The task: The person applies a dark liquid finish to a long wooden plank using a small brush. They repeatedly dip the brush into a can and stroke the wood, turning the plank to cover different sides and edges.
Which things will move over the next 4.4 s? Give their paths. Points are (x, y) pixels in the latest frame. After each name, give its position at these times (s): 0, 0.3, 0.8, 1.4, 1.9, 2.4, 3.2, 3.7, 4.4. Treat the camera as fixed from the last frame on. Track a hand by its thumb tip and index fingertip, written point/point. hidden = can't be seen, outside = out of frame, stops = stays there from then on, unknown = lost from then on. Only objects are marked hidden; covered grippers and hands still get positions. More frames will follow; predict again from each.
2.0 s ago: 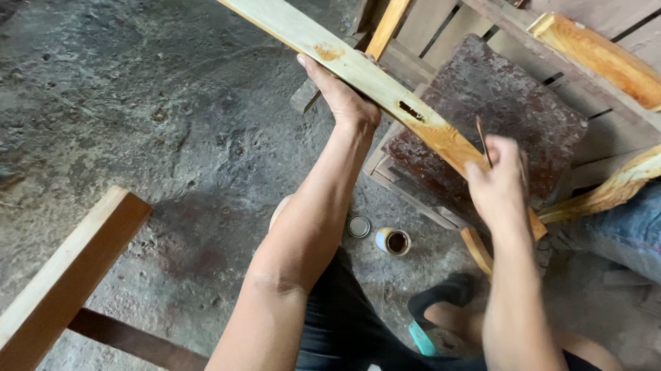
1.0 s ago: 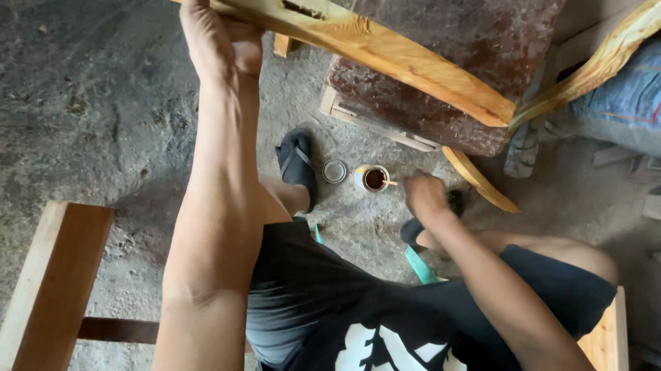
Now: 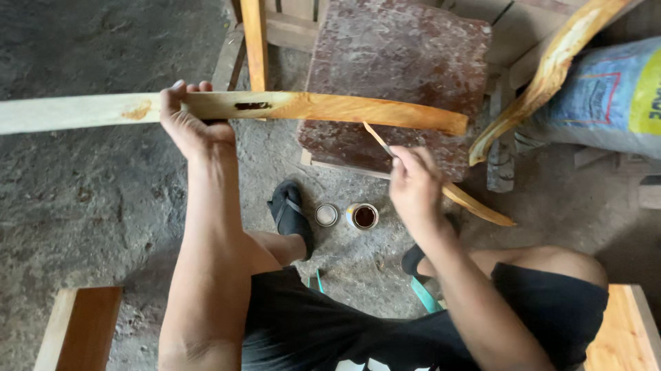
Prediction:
long curved wooden plank: (186, 106) (184, 110) (185, 112) (187, 111) (185, 101) (177, 73) (181, 85) stops
small paintbrush: (384, 145) (383, 138) (377, 115) (356, 114) (362, 118) (326, 101) outside outside (44, 62)
left hand: (171, 86)/(177, 89) (169, 91)/(179, 94) (180, 91)/(182, 96) (181, 90)/(183, 96) (173, 84)/(181, 83) (208, 78)/(186, 48) (237, 120)/(212, 60) (235, 123)/(207, 58) (230, 120)/(203, 53)
right hand: (393, 158)/(390, 147) (393, 153)/(392, 141) (388, 139)/(382, 120) (374, 134)/(367, 118) (384, 131)/(376, 119) (344, 121)/(337, 107) outside outside outside/(24, 38)

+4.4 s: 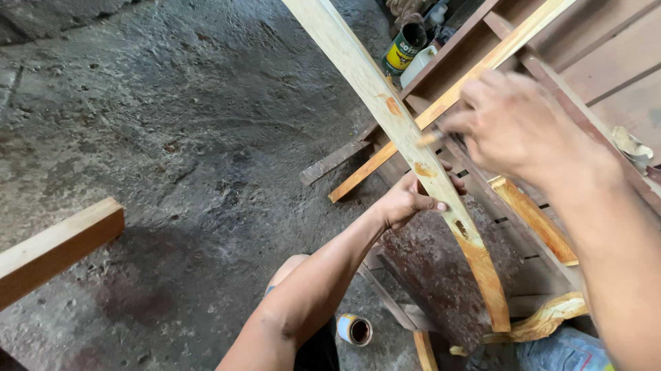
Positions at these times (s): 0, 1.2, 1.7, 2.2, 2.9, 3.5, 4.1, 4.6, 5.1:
long curved wooden plank: (427, 173) (397, 153) (408, 165) (402, 160) (419, 160) (427, 168) (432, 172) (394, 160) (376, 167)
small paintbrush: (436, 136) (395, 119) (389, 121) (492, 193) (438, 187) (477, 260) (453, 206) (469, 289) (478, 278)
left hand: (441, 209)/(451, 168) (434, 177)/(407, 150) (442, 186)/(406, 159) (410, 165)/(417, 166) (392, 148)/(423, 146) (400, 150)/(432, 147) (408, 162)/(436, 158) (398, 152)/(393, 153) (380, 155)/(374, 162)
right hand: (471, 121)/(439, 124) (414, 133)/(402, 120) (417, 120)/(400, 119) (499, 209)/(498, 200) (444, 210)/(443, 197) (480, 279)/(484, 269) (455, 222)/(460, 208) (471, 303)/(474, 293) (475, 294)/(480, 283)

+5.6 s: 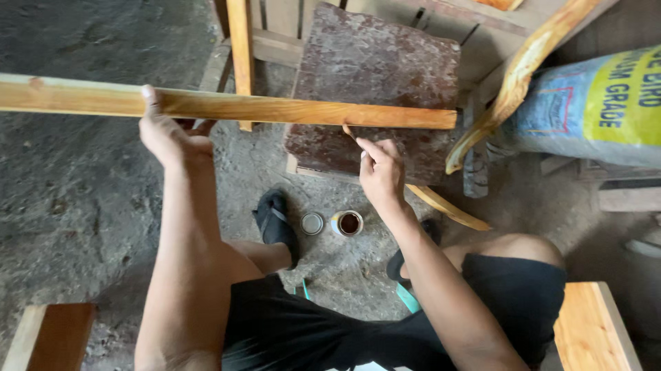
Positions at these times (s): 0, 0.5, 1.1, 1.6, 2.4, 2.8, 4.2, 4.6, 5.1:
long curved wooden plank: (165, 102) (176, 105) (179, 119) (180, 126) (177, 123) (173, 121) (187, 124) (206, 133) (206, 129)
small paintbrush: (354, 138) (445, 149) (413, 160) (415, 173) (416, 174) (416, 159) (386, 126) (352, 134) (356, 125)
left hand: (141, 91)/(159, 93) (143, 89)/(161, 89) (172, 96)/(173, 99) (176, 105)/(176, 109) (174, 110)/(172, 113) (168, 108)/(170, 107) (174, 106)/(175, 114) (188, 116)/(187, 122) (189, 113)/(187, 119)
right hand: (372, 153)/(367, 141) (449, 161)/(449, 151) (422, 170)/(421, 162) (427, 181)/(423, 172) (423, 182)/(422, 173) (421, 170)/(421, 155) (394, 142)/(390, 132) (361, 150)/(356, 135) (353, 147)/(352, 137)

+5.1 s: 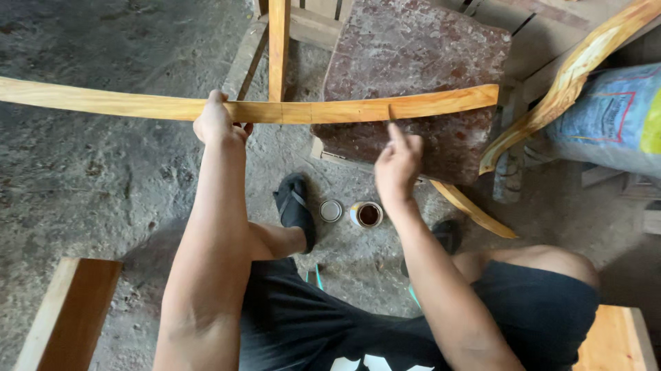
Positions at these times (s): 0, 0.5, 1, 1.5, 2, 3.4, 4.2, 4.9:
long curved wooden plank: (238, 111) (250, 98) (221, 81) (208, 74) (213, 66) (233, 79) (286, 78) (286, 60)
small paintbrush: (393, 121) (421, 113) (312, 80) (84, 85) (88, 63) (252, 23) (267, 59) (196, 44)
left hand: (223, 94)/(219, 100) (224, 80)/(216, 96) (217, 63)/(210, 95) (216, 64)/(224, 85) (221, 55)/(217, 83) (224, 56)/(220, 96) (275, 64)/(270, 93) (284, 53)/(288, 75)
right hand: (386, 143)/(387, 133) (418, 127)/(413, 111) (327, 97)/(315, 84) (119, 81)/(87, 80) (115, 57)/(86, 65) (274, 33)/(258, 19) (284, 66)/(276, 53) (208, 43)/(200, 38)

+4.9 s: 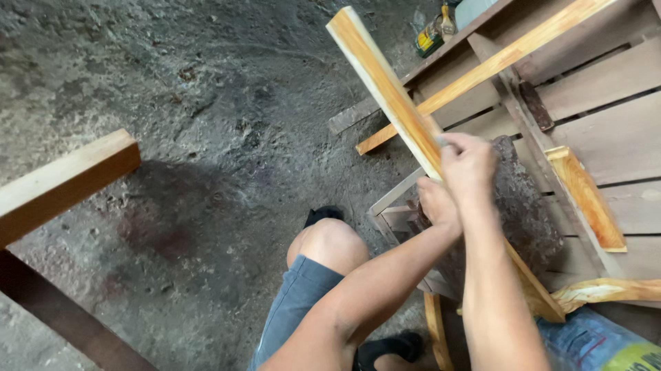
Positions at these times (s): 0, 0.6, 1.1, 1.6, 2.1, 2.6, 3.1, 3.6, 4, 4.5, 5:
long curved wooden plank: (446, 177) (442, 168) (444, 170) (429, 187) (413, 187) (422, 192) (420, 190) (424, 193) (477, 226) (491, 253) (491, 253)
small paintbrush: (438, 136) (404, 90) (428, 99) (578, 314) (490, 319) (414, 315) (406, 315) (425, 323) outside hidden hidden
left hand: (451, 175)/(434, 184) (460, 171)/(435, 181) (464, 178)/(432, 177) (447, 181)/(412, 180) (442, 182)/(407, 181) (449, 180)/(408, 186) (451, 179)/(434, 183) (458, 180)/(435, 183) (536, 277)/(525, 266) (383, 300)/(386, 284) (344, 271)/(361, 251)
right hand: (449, 145)/(443, 136) (424, 100)/(407, 92) (455, 104)/(439, 101) (585, 329)/(584, 319) (490, 334)/(492, 322) (415, 321)/(413, 316) (412, 327)/(405, 313) (432, 336)/(428, 333) outside outside outside

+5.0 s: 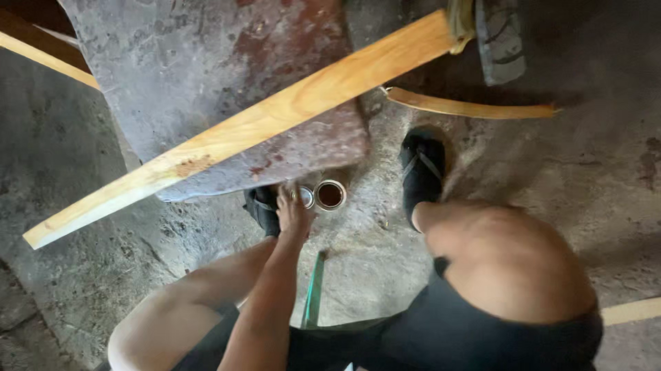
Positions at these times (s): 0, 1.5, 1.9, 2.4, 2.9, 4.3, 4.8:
long curved wooden plank: (196, 157) (149, 192) (155, 175) (152, 178) (162, 182) (162, 190) (202, 186)
small paintbrush: hidden (343, 76) (324, 65) (324, 67) (312, 84) (254, 129) (240, 175)
round metal can lid: (305, 197) (320, 220) (319, 204) hidden hidden (266, 260) (266, 260)
left hand: (310, 209)/(296, 181) (325, 226)/(326, 204) (340, 226)/(344, 212) (341, 220)/(335, 193) (349, 215)/(344, 190) (191, 220)/(174, 201) (191, 211)/(166, 200)
right hand: (522, 191)/(523, 190) (363, 72)/(367, 75) (347, 75)/(351, 75) (342, 78)/(347, 76) (332, 88)/(337, 86) (281, 139)/(266, 129) (258, 185)/(244, 175)

